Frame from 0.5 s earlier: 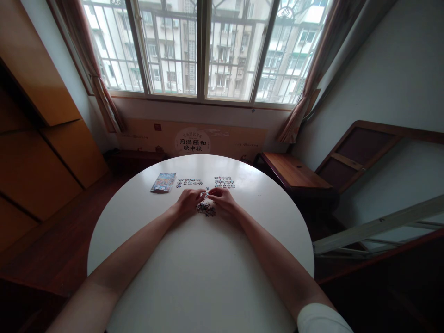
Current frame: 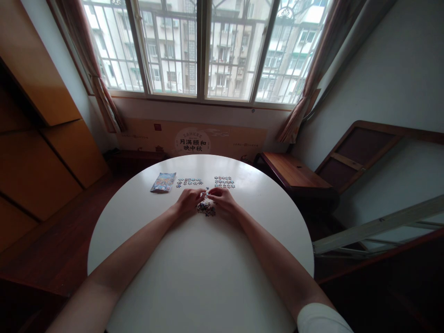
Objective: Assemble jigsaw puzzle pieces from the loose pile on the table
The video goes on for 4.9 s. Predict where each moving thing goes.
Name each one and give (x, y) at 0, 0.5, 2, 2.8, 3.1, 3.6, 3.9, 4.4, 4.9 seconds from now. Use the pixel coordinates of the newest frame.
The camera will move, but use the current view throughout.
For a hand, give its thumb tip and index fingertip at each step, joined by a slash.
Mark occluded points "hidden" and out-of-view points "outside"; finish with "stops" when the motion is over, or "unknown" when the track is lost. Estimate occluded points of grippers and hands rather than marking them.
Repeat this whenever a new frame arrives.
small jigsaw puzzle piece: (203, 192) (204, 194) (204, 194) (204, 194) (204, 194) (204, 194) (204, 192) (193, 189) (188, 191)
left hand: (205, 195)/(206, 194) (206, 196)/(206, 192) (206, 197)/(207, 192) (206, 197)/(207, 193) (206, 197)/(207, 194) (206, 197)/(206, 194) (206, 195)/(205, 191) (194, 191)/(193, 188) (186, 191)/(188, 185)

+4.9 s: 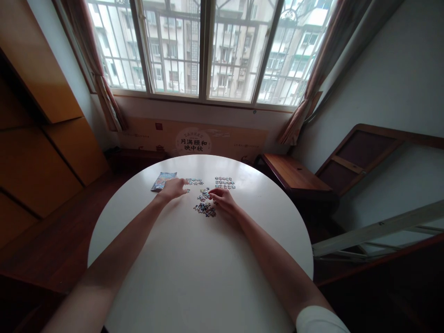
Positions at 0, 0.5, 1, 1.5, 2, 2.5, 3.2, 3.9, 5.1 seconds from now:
left hand: (186, 191)/(188, 185) (188, 193)/(186, 191) (185, 190)/(183, 189) (185, 188)/(183, 188) (186, 187)/(184, 186) (201, 193)/(202, 190) (201, 195)/(201, 194) (202, 194)/(201, 194) unknown

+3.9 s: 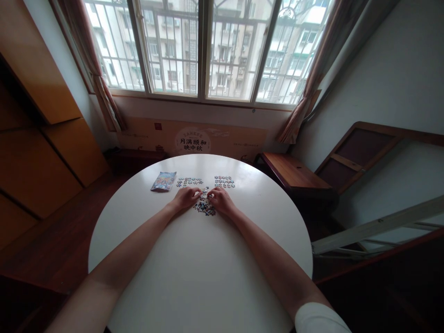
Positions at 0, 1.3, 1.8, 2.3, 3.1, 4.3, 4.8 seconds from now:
right hand: (209, 198)/(206, 197) (211, 197)/(209, 194) (211, 196)/(209, 193) (216, 193)/(214, 187) (209, 195)/(208, 190) stops

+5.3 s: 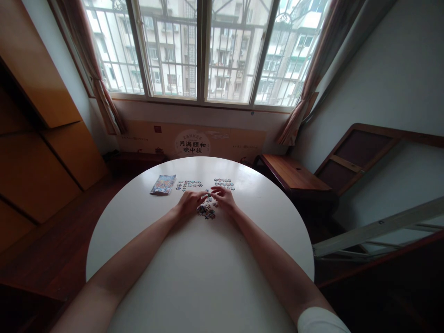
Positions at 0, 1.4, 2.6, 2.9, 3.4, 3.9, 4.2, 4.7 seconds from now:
small jigsaw puzzle piece: (207, 194) (188, 190) (189, 189) hidden hidden hidden hidden hidden
left hand: (207, 198)/(209, 194) (188, 192)/(187, 190) (189, 190)/(187, 185) (192, 194)/(188, 196) stops
right hand: (212, 194)/(211, 189) (212, 194)/(210, 194) (213, 194)/(210, 194) (213, 194)/(210, 194) (214, 196)/(210, 196) (210, 200)/(210, 199) stops

